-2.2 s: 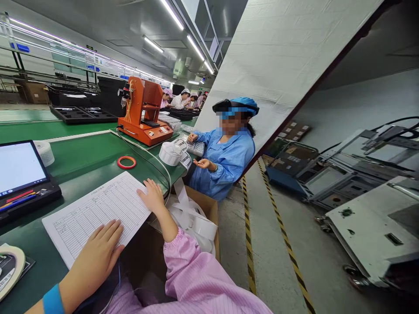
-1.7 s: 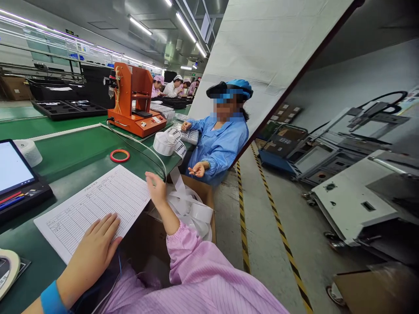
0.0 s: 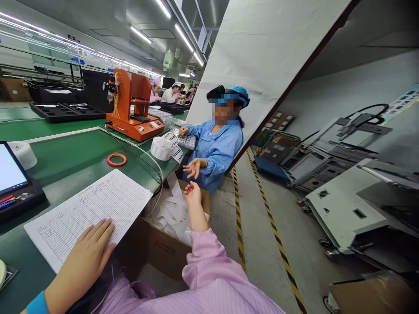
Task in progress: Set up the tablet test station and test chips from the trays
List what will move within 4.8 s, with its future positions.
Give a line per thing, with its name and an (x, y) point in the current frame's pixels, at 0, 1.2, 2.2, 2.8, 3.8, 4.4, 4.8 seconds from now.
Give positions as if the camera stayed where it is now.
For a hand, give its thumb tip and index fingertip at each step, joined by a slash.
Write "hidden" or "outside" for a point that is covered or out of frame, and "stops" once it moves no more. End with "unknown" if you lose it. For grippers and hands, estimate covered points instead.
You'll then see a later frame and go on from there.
small black chip: hidden (119, 250) (120, 246) (117, 252) (115, 241) stops
left hand: (115, 242)/(116, 225) (112, 244)/(117, 245) (113, 244)/(118, 248) (106, 260)/(112, 260) (111, 240)/(112, 237) (110, 243)/(109, 239) (109, 245)/(110, 243)
right hand: (192, 176)/(188, 180) (120, 256)/(125, 246) (125, 250)/(128, 242) (121, 251)/(121, 245) (115, 244)/(119, 234) (119, 249)/(119, 226) (120, 247)/(117, 226)

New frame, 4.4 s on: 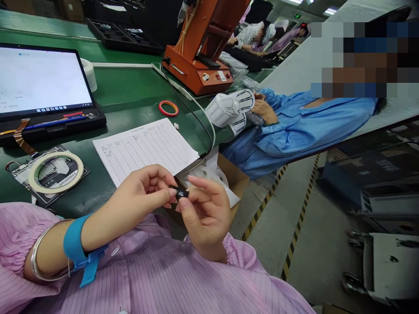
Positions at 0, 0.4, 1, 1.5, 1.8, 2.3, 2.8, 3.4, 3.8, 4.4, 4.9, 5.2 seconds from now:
small black chip: (181, 194) (179, 193) (163, 175) (155, 167) (155, 168) (155, 168) (154, 170) (155, 170) (157, 170) (157, 169) (152, 166) (151, 165)
small silver chip module: (176, 126) (176, 126) (176, 126) (181, 126) (187, 127) (187, 129) (187, 130) (189, 129) (188, 130) (172, 135) (155, 140) (158, 139)
left hand: (180, 191)/(177, 187) (174, 191)/(176, 190) (165, 186)/(171, 190) (152, 167)/(152, 168) (152, 167)/(151, 168) (152, 168)/(152, 169) (153, 170)/(151, 170) (154, 169)/(152, 171) (155, 168)/(153, 170) (156, 168)/(153, 169) (151, 166)/(153, 163) (152, 165)/(153, 162)
right hand: (182, 198)/(190, 179) (181, 196)/(186, 178) (194, 137)/(190, 132) (182, 129)/(177, 126) (195, 128)/(190, 122) (197, 133)/(187, 132) (195, 133)/(187, 134) (196, 134)/(187, 133) (186, 131)/(188, 132) (187, 134)/(189, 130) (153, 140)/(157, 139) (158, 139)/(159, 136)

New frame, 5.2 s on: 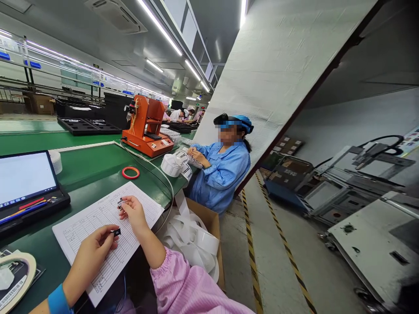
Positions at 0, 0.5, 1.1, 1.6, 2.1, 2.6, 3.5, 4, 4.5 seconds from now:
small silver chip module: (120, 203) (139, 193) (131, 195) (127, 197) (129, 196) stops
right hand: (121, 203)/(123, 199) (139, 196)/(140, 196) (134, 201)/(134, 193) (129, 204)/(130, 196) (130, 202)/(133, 198) (131, 202)/(134, 198) unknown

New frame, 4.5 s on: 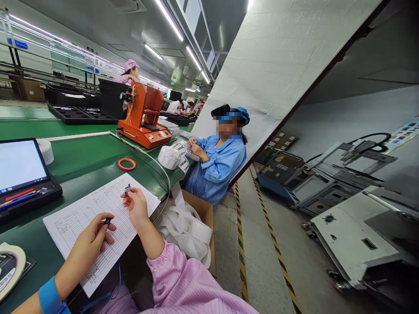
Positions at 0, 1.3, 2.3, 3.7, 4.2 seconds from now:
small black chip: (107, 222) (102, 200) (101, 203) (101, 206) hidden
small silver chip module: (128, 188) (114, 212) stops
left hand: (109, 223)/(112, 217) (116, 218)/(119, 202) (114, 223)/(116, 207) (116, 214)/(115, 216) (111, 212)/(114, 223)
right hand: (129, 193)/(131, 192) (120, 213)/(126, 207) (124, 225)/(118, 213) (113, 219)/(114, 228) (119, 218)/(116, 229)

